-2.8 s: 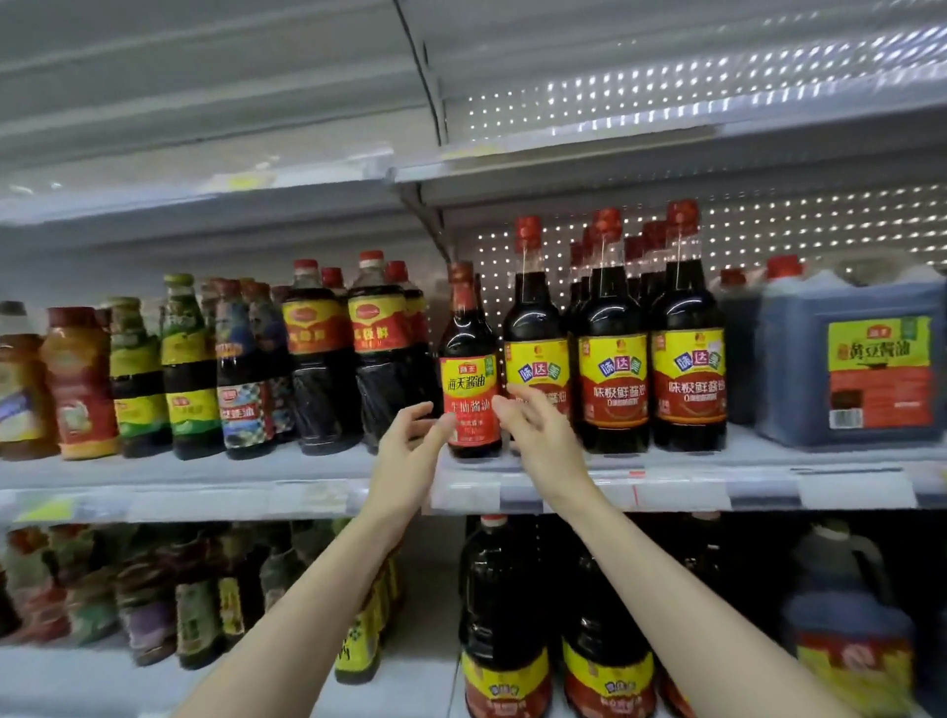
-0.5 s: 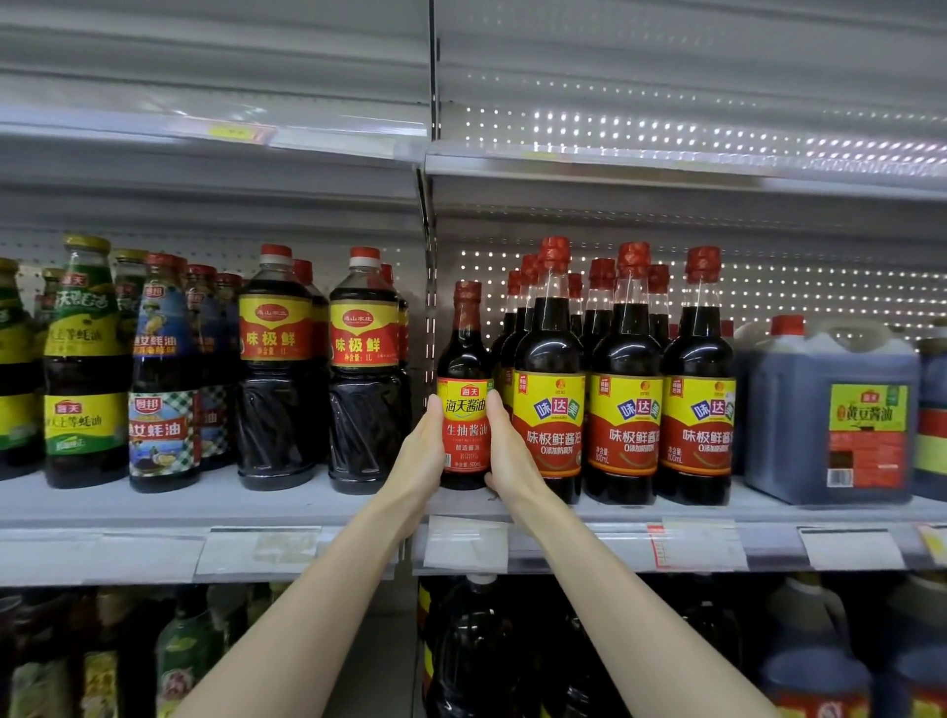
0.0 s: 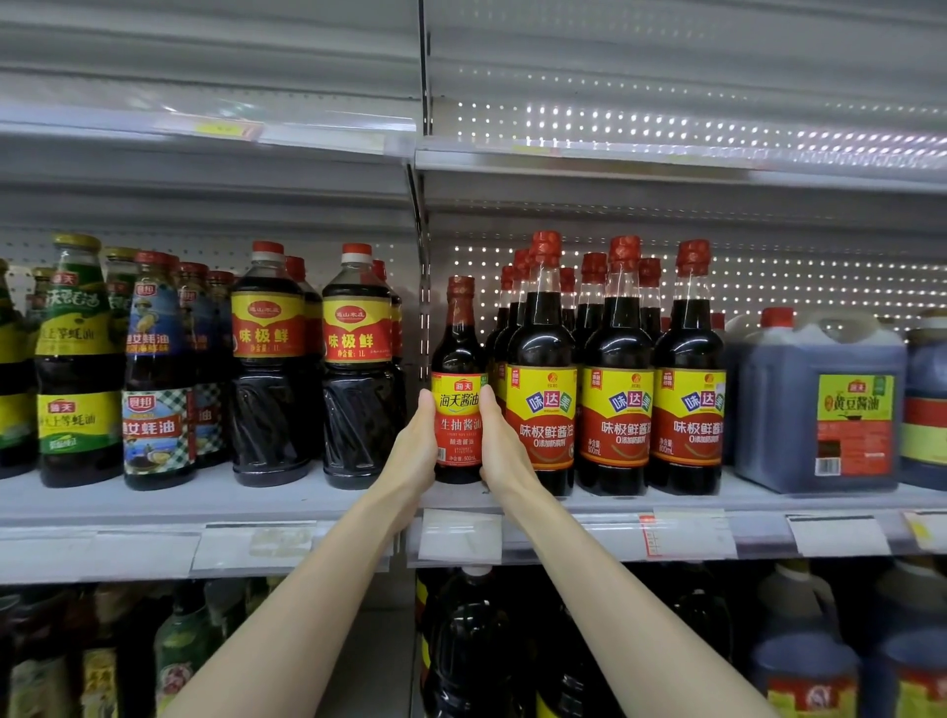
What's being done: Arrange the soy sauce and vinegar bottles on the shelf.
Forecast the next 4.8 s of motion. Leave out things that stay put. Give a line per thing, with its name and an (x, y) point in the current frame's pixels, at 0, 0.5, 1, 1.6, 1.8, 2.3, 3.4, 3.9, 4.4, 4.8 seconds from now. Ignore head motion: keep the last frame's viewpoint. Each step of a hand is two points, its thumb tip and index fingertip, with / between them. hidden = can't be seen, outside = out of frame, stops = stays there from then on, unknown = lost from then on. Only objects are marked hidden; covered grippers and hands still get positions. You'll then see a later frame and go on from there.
left hand: (430, 386)/(460, 397) (456, 396)/(447, 387) (541, 440)/(507, 400) (537, 437)/(506, 404) (537, 438)/(506, 410) (533, 438)/(506, 410) (528, 433)/(494, 408) stops

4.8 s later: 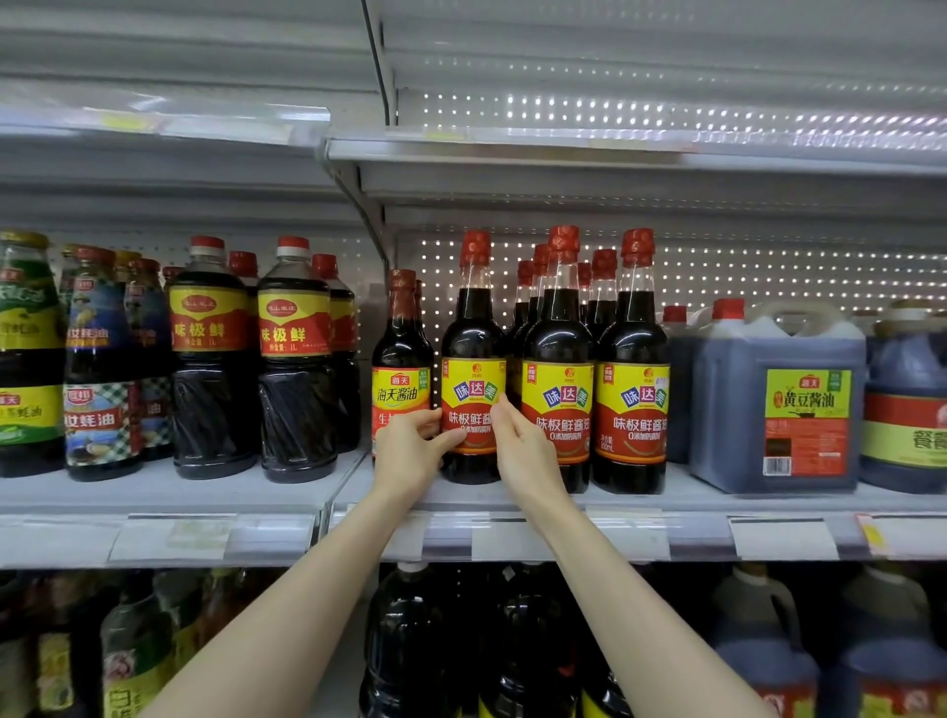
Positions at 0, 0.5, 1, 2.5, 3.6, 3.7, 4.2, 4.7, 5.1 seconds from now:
left hand: (465, 426)/(439, 402) (481, 420)/(461, 405) (561, 441)/(525, 410) (549, 446)/(516, 419) (543, 441)/(519, 421) (543, 440)/(521, 422) (538, 441)/(516, 419) (549, 431)/(526, 409) (631, 445)/(591, 410)
right hand: (499, 397)/(501, 382) (540, 408)/(540, 392) (592, 420)/(602, 394) (572, 419)/(588, 400) (570, 413)/(584, 401) (571, 413)/(585, 402) (567, 415)/(582, 404) (599, 409)/(603, 400) (660, 406)/(679, 383)

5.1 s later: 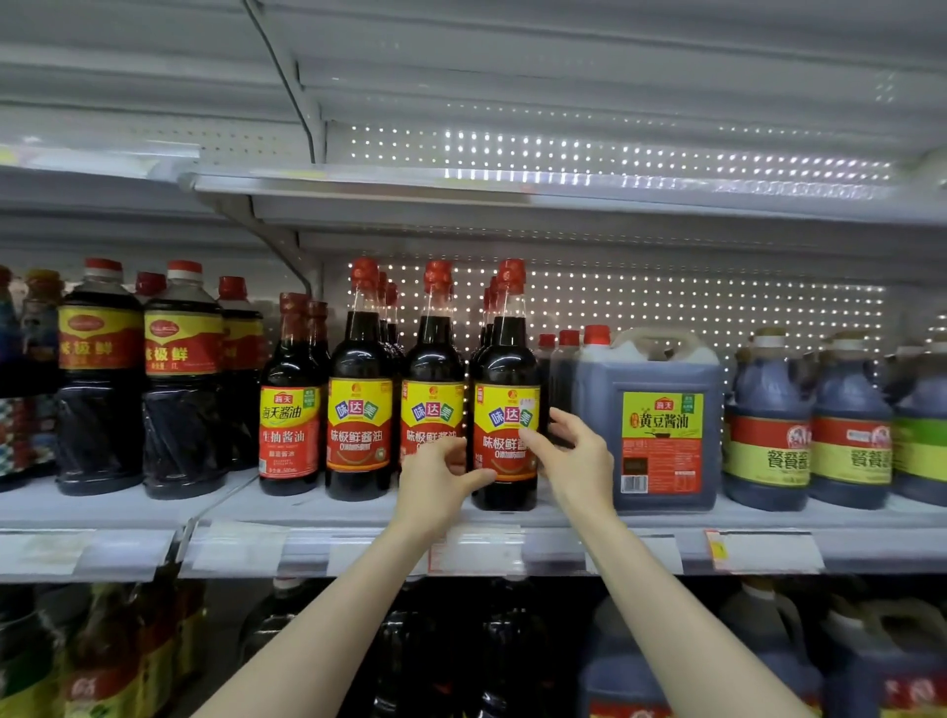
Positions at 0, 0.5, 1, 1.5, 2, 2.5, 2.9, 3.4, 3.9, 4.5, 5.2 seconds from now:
left hand: (494, 463)/(467, 429) (503, 465)/(486, 438) (501, 460)/(481, 434) (500, 458)/(476, 434) (496, 456)/(474, 433) (500, 456)/(476, 435) (501, 457)/(475, 437) (501, 457)/(480, 445) (539, 445)/(509, 425) (639, 454)/(575, 399) (613, 453)/(570, 397)
right hand: (521, 425)/(549, 404) (526, 427)/(540, 403) (524, 425)/(537, 403) (523, 427)/(537, 403) (521, 426)/(537, 404) (525, 426)/(537, 402) (524, 427)/(536, 405) (521, 429)/(536, 405) (597, 433)/(604, 420) (705, 434)/(722, 394) (684, 433)/(697, 387)

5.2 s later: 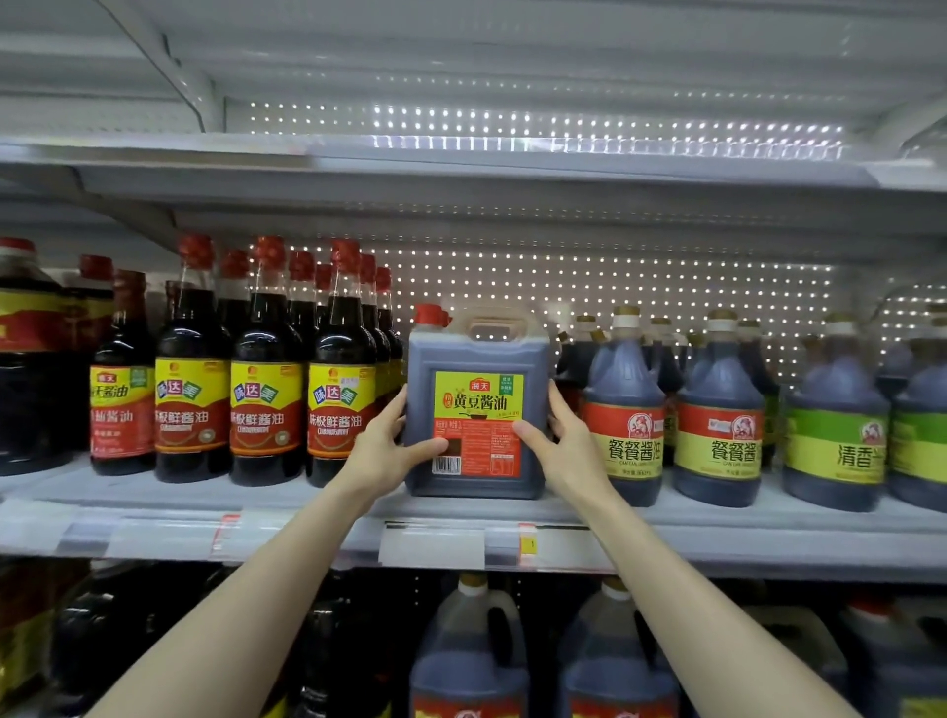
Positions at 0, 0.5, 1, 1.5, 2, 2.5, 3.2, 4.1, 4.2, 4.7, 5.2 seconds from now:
left hand: (443, 439)/(414, 380) (441, 438)/(416, 378) (442, 432)/(418, 376) (440, 433)/(415, 376) (440, 432)/(415, 375) (440, 433)/(415, 376) (437, 431)/(410, 383) (624, 456)/(573, 414) (638, 458)/(582, 409) (638, 461)/(598, 419) (626, 456)/(590, 417)
right hand: (515, 419)/(545, 370) (514, 418)/(542, 370) (511, 414)/(542, 371) (512, 414)/(538, 381) (511, 415)/(533, 382) (513, 415)/(533, 382) (511, 419)/(537, 384) (674, 421)/(677, 395) (668, 419)/(673, 387) (647, 417)/(649, 386) (634, 414)/(640, 388)

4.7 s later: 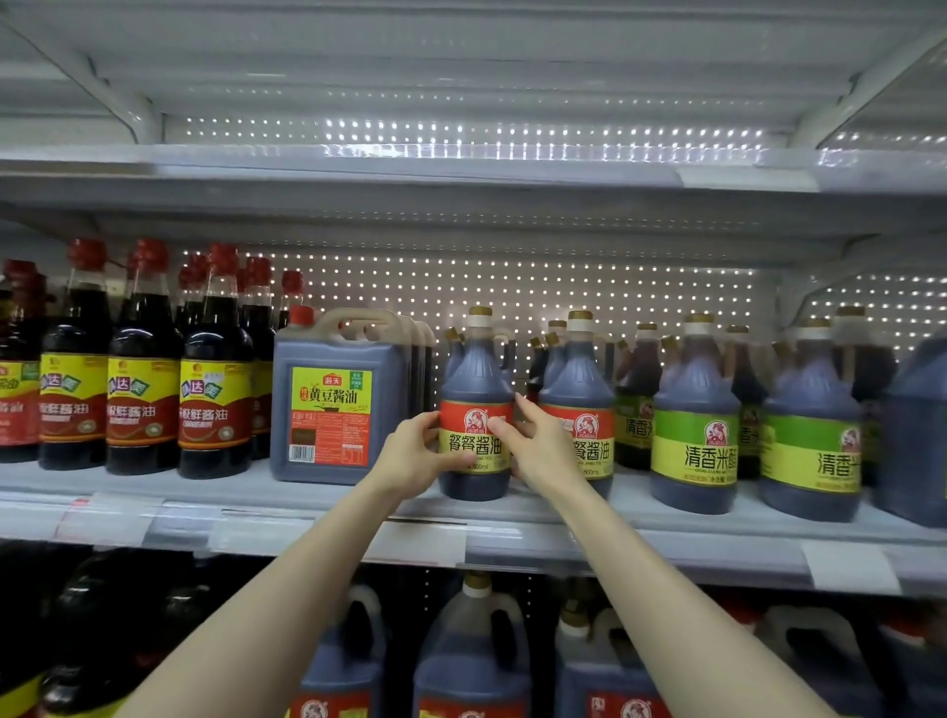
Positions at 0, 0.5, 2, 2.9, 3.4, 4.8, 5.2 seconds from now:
left hand: (478, 457)/(457, 417) (474, 453)/(455, 415) (474, 453)/(454, 408) (504, 443)/(479, 408) (581, 455)/(546, 417) (581, 456)/(552, 415) (583, 454)/(555, 414)
right hand: (490, 415)/(508, 385) (487, 412)/(508, 387) (493, 410)/(499, 390) (564, 412)/(581, 400) (603, 414)/(625, 392) (592, 412)/(592, 394) (594, 413)/(592, 395)

